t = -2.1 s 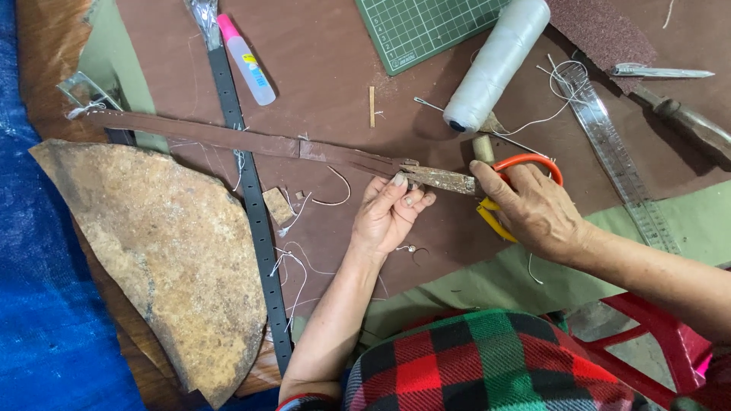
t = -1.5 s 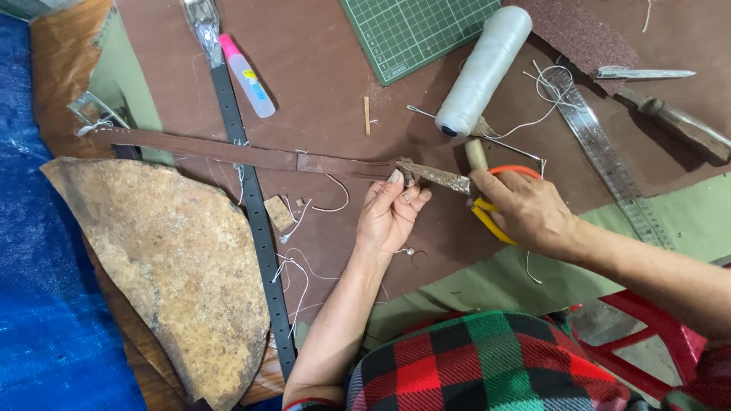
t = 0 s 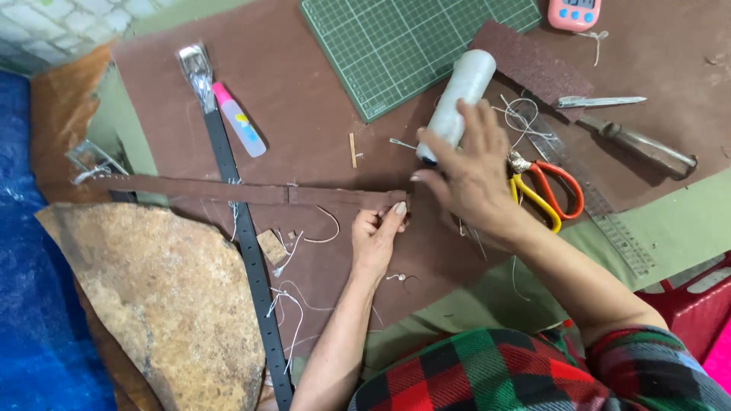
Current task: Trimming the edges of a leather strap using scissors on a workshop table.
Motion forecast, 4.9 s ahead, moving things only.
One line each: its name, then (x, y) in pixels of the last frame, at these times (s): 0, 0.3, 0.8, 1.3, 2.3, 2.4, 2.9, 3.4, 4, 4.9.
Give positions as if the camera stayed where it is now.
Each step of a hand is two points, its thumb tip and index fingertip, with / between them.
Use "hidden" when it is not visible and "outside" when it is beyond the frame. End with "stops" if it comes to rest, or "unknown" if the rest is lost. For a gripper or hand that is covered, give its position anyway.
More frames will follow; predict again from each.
brown leather strap: (254, 194) (252, 194) (254, 193) (254, 191) (257, 191) (257, 191) (257, 190) (259, 188) (278, 228) (326, 228)
left hand: (402, 208)/(399, 219) (401, 208)/(400, 219) (404, 203)/(402, 211) (396, 204)/(398, 214) (390, 203)/(393, 222) (390, 204)/(394, 220) (391, 206)/(393, 215) (396, 202)/(400, 204) (384, 253)/(408, 253) (431, 139)/(418, 95)
right hand: (417, 172)/(422, 136) (427, 159)/(430, 133) (432, 203)/(427, 190) (412, 199)/(412, 199) (403, 221)/(399, 190) (403, 221)/(399, 191) (411, 221)/(400, 194) (411, 219)/(396, 200) (409, 199)/(399, 193) (457, 122)/(450, 90)

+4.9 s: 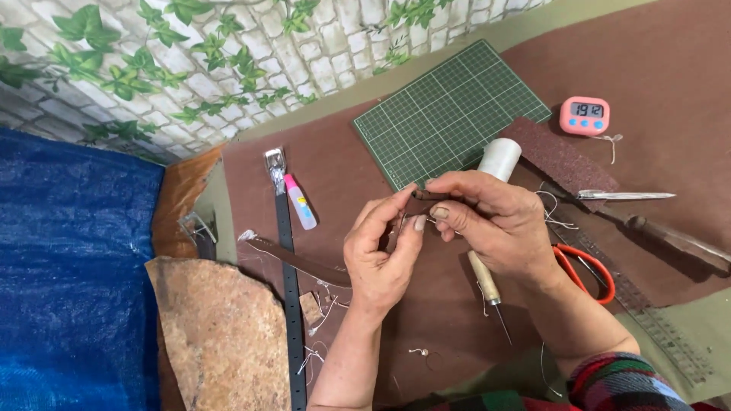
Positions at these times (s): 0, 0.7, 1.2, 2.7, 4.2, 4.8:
brown leather strap: (340, 279) (338, 274) (335, 281) (342, 266) (332, 248) (346, 215)
left hand: (421, 219)/(409, 190) (409, 218)/(403, 189) (415, 219)/(407, 194) (410, 211)/(412, 201) (415, 217)/(411, 207) (379, 221)/(446, 244)
right hand: (441, 208)/(435, 186) (426, 207)/(425, 180) (424, 209)/(427, 181) (429, 208)/(435, 188) (428, 211)/(420, 196) (432, 217)/(425, 218)

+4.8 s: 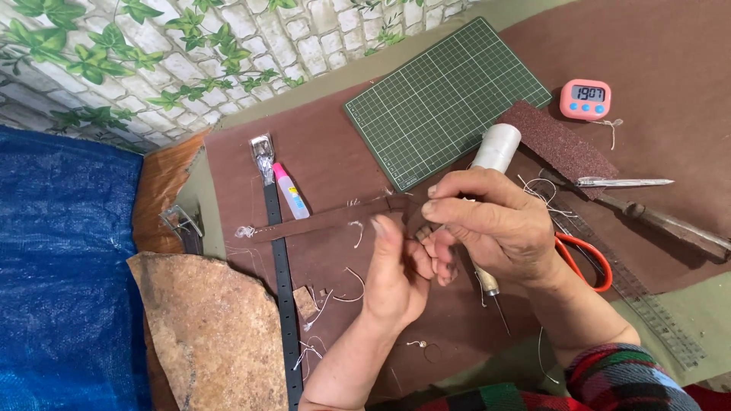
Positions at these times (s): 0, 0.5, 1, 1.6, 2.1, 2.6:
brown leather strap: (343, 215) (346, 192) (348, 188) (341, 202) (329, 197) (301, 246)
left hand: (378, 218)/(449, 242) (416, 228)/(424, 242) (420, 221)/(424, 220) (420, 206)/(426, 203) (406, 195)/(414, 201) (389, 266)/(380, 286)
right hand: (436, 215)/(429, 217) (451, 229)/(435, 218) (454, 195)/(440, 206) (437, 205)/(428, 201) (427, 196)/(423, 191) (506, 236)/(505, 241)

